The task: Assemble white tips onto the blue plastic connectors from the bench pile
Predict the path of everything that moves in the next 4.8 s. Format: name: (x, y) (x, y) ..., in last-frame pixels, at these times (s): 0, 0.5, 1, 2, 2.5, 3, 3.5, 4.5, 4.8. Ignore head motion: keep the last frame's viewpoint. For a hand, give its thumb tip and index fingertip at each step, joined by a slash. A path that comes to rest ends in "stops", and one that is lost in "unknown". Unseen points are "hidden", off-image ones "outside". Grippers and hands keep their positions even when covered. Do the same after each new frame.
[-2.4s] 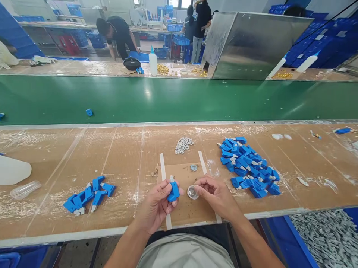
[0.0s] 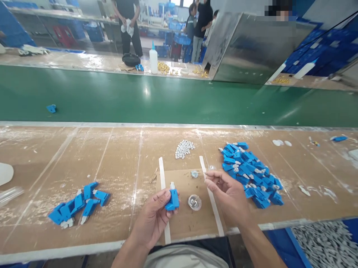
blue connector with white tip: (173, 199) (162, 192) (168, 197) (190, 218) (187, 220) (184, 215) (182, 210) hidden hidden
right hand: (204, 178)/(203, 173) (190, 151)/(187, 154) (186, 150)/(187, 153) (208, 198)/(202, 204) (210, 202)/(201, 207) (207, 202)/(200, 207) (209, 198)/(194, 202) (236, 202)/(238, 209) (262, 191)/(260, 196)

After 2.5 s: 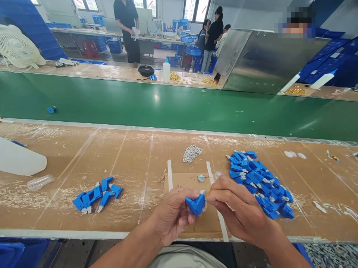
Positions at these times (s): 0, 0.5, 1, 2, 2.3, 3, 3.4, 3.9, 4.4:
blue connector with white tip: (196, 204) (193, 202) (191, 200) hidden hidden (179, 109) stops
blue connector with white tip: hidden hidden hidden hidden hidden (248, 176) (267, 193) (224, 184) (189, 183)
thin wooden applicator stick: (206, 177) (206, 177) (206, 177) (206, 177) (206, 177) (206, 177) (206, 177) (205, 186) (203, 195)
right hand: (216, 201)/(207, 204) (213, 202)/(206, 204) (215, 199)/(201, 201) (242, 206)/(244, 214) (269, 199)/(267, 204) (254, 172)/(253, 173) (281, 191)/(275, 187) (233, 177)/(228, 174) (205, 198)/(206, 199)

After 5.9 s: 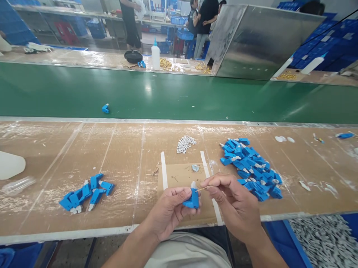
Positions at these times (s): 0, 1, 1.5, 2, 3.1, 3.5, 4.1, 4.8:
blue connector with white tip: (192, 198) (170, 189) (164, 187) hidden (203, 193) (205, 199) (203, 194) (213, 210)
thin wooden applicator stick: (203, 188) (199, 166) stops
small grey-white plastic piece: hidden hidden hidden (194, 144) (216, 188) hidden hidden (223, 206)
left hand: (191, 189)/(197, 201) (169, 181)/(175, 182) (165, 181)/(169, 181) unknown
right hand: (212, 189)/(209, 189) (202, 179)/(201, 177) (189, 145)/(186, 148) (190, 143)/(193, 148) (221, 187)/(218, 190) (220, 193)/(216, 194) (225, 193)/(211, 194) (227, 204)/(223, 208)

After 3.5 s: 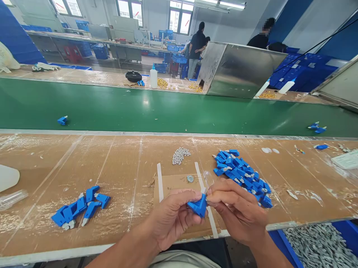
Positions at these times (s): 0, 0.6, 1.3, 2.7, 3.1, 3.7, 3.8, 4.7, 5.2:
blue connector with white tip: (199, 206) (199, 203) (205, 218) (210, 225) (208, 228) (203, 224) (204, 224) (203, 221) (202, 219)
left hand: (199, 191)/(200, 200) (198, 194)/(200, 198) (206, 204)/(208, 212) (219, 207)/(215, 217) (216, 205)/(213, 215) (215, 214)/(217, 216) (214, 214)/(216, 217) (207, 204)/(210, 214) (206, 203)/(208, 211)
right hand: (212, 200)/(208, 201) (217, 201)/(204, 201) (219, 210)/(215, 213) (239, 223)/(220, 221) (236, 210)/(234, 210) (218, 215)/(220, 222) (218, 215)/(222, 223) (220, 206)/(220, 215) (214, 208)/(215, 217)

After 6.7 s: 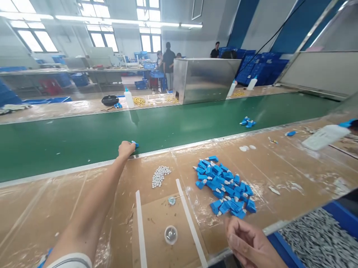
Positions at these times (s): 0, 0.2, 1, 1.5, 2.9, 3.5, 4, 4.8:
blue connector with white tip: hidden hidden (169, 188) (149, 231) (167, 251) (150, 238) (144, 240) (140, 232)
thin wooden applicator stick: (176, 197) (176, 197) (177, 215) (178, 228) (178, 235) (180, 231) (178, 201) hidden
right hand: (230, 234)/(235, 246) (239, 207)/(242, 218) (201, 226)/(203, 231) (175, 229)/(175, 235) (184, 238)/(177, 242) (180, 235)/(178, 237) (170, 175)/(170, 178) (160, 200)/(161, 201)

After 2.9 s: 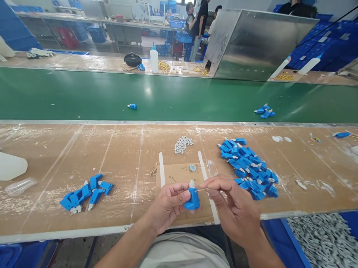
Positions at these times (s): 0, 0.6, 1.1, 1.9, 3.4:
blue connector with white tip: (192, 198) (174, 186) (167, 188) (169, 178) (183, 184)
thin wooden applicator stick: (202, 189) (198, 188) (195, 166) hidden hidden
left hand: (191, 191)/(198, 191) (173, 185)/(177, 182) (165, 183)/(168, 180) (166, 174)/(172, 171) (185, 181)/(189, 176)
right hand: (213, 192)/(208, 192) (203, 190)/(200, 192) (191, 143)/(190, 146) (187, 158)/(186, 161) (190, 181)/(189, 186)

